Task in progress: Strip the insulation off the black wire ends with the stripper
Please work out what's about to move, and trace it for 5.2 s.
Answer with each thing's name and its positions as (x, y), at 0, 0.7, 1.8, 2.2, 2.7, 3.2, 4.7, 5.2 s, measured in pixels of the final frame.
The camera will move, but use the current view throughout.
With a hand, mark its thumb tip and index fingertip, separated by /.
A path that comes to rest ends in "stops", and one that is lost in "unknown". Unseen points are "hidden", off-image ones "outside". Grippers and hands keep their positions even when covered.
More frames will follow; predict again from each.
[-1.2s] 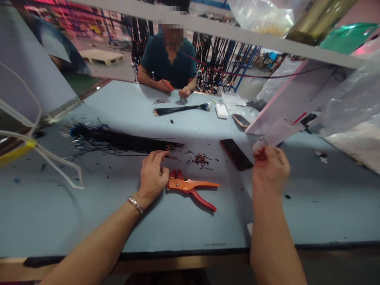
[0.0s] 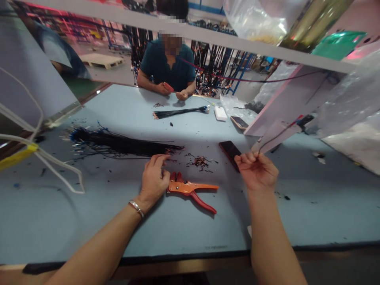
single black wire: (273, 139) (219, 152) (215, 151) (263, 136) (292, 144) (249, 146) (215, 157) (198, 161)
left hand: (163, 171)/(170, 158) (163, 170)/(169, 157) (162, 170)/(169, 157) (166, 166)/(163, 147) (124, 148)/(145, 140) (128, 148)/(148, 141) (138, 148)/(152, 144) (173, 165)/(178, 159)
right hand: (260, 155)/(260, 160) (227, 157)/(227, 161) (228, 157)/(228, 160) (251, 154)/(252, 158) (262, 152)/(260, 154) (239, 154)/(237, 157) (226, 159)/(226, 161) (217, 162)/(218, 166)

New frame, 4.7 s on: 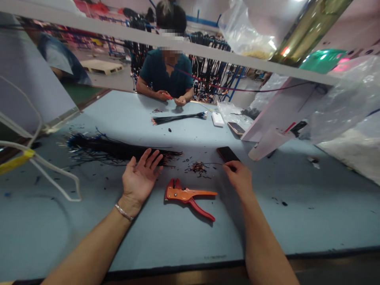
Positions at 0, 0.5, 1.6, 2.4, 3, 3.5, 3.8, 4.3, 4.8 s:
single black wire: (213, 163) (196, 168) (189, 173) (190, 171) (151, 141) (166, 165) (187, 170) (186, 172) (184, 175)
left hand: (136, 155)/(151, 150) (170, 173)/(176, 166) (171, 170)/(169, 169) (171, 172)/(168, 167) (149, 159)/(146, 156) (162, 165)/(159, 160) (172, 172)/(170, 168) (171, 172)/(169, 168) (169, 176)/(172, 166)
right hand: (224, 166)/(224, 167) (215, 168)/(215, 173) (209, 173)/(210, 174) (213, 169)/(214, 169) (257, 159)/(244, 142) (218, 174)/(213, 152) (208, 174)/(204, 169) (205, 173)/(203, 172) (201, 177)/(198, 181)

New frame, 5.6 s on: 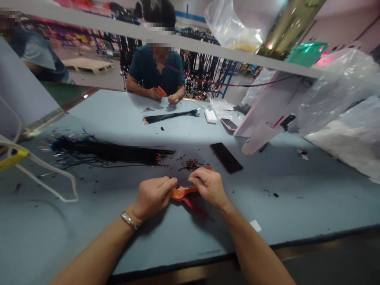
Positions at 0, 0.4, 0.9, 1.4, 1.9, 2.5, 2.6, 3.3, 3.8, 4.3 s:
orange and red wire stripper: (182, 194) (182, 194) (181, 195) (187, 181) (190, 174) (185, 185) stops
single black wire: (182, 185) (152, 166) (151, 164) (150, 164) (160, 166) (163, 168) (164, 168) (165, 172) stops
left hand: (169, 181)/(173, 180) (152, 164)/(153, 163) (151, 165)/(152, 162) (151, 164)/(151, 163) (156, 168)/(158, 167) (161, 171)/(164, 170) (161, 171)/(164, 169) (162, 175)/(165, 173) stops
right hand: (194, 174)/(194, 179) (208, 163)/(206, 168) (193, 218)/(186, 189) (197, 200)/(190, 185) (191, 184)/(179, 175) (188, 204)/(174, 192) (188, 203)/(175, 192) (185, 206)/(177, 199) (185, 204)/(179, 202) (184, 203)/(180, 201)

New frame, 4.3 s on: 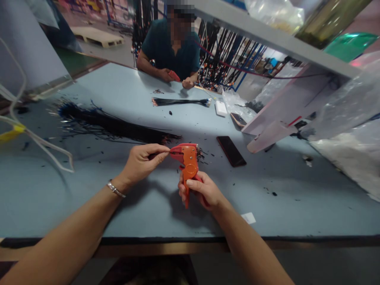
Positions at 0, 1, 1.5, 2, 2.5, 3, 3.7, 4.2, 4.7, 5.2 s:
orange and red wire stripper: (190, 169) (188, 167) (187, 168) (189, 165) (205, 156) (187, 166) (194, 161) (181, 168) stops
single black wire: (170, 152) (169, 152) (170, 152) (171, 151) (171, 148) (168, 149) (175, 161) hidden hidden hidden
left hand: (168, 153)/(170, 153) (168, 154)/(170, 154) (168, 153)/(171, 153) (169, 152)/(172, 151) (166, 150)/(168, 151) (165, 150)/(164, 155) (177, 158)/(172, 165) (181, 164)/(178, 165) (183, 168)/(181, 167) (186, 167)/(182, 167)
right hand: (187, 183)/(182, 182) (183, 179)/(183, 182) (181, 178)/(182, 184) (183, 175)/(183, 181) (201, 164)/(198, 161) (185, 179)/(179, 174) (189, 175)/(186, 171) (188, 180)/(185, 162) stops

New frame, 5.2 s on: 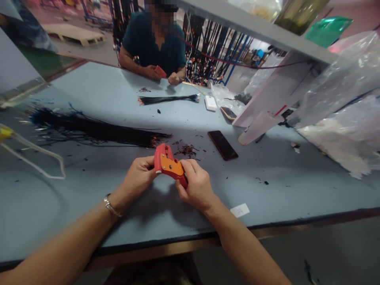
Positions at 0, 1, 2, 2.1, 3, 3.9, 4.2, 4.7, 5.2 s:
orange and red wire stripper: (174, 168) (175, 166) (181, 158) (186, 154) (200, 151) (188, 160) (179, 168) stops
single black wire: hidden (162, 167) (169, 160) (168, 161) (159, 152) (158, 150) (158, 151) stops
left hand: (174, 167)/(171, 168) (173, 165)/(173, 167) (171, 161)/(172, 164) (169, 161)/(169, 164) (157, 155)/(158, 158) (155, 153)/(155, 154) (155, 154)/(157, 156) (157, 153)/(158, 156) (159, 155)/(161, 156)
right hand: (180, 179)/(176, 163) (177, 174)/(176, 168) (178, 169)/(181, 170) (181, 166)/(184, 170) (199, 162)/(192, 157) (185, 170)/(180, 166) (180, 179)/(173, 175) (181, 182)/(172, 178) (181, 181)/(172, 178)

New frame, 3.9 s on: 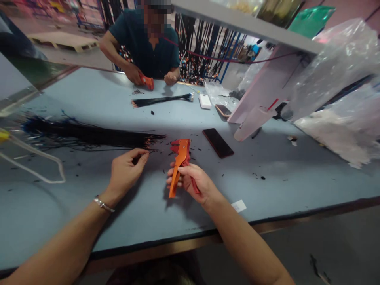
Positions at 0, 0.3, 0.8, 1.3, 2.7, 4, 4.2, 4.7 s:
orange and red wire stripper: (181, 160) (172, 168) stops
right hand: (178, 170)/(173, 166) (172, 179)/(166, 176) (173, 182)/(165, 179) (173, 181)/(165, 179) (167, 185)/(166, 184) (167, 186)/(167, 186) stops

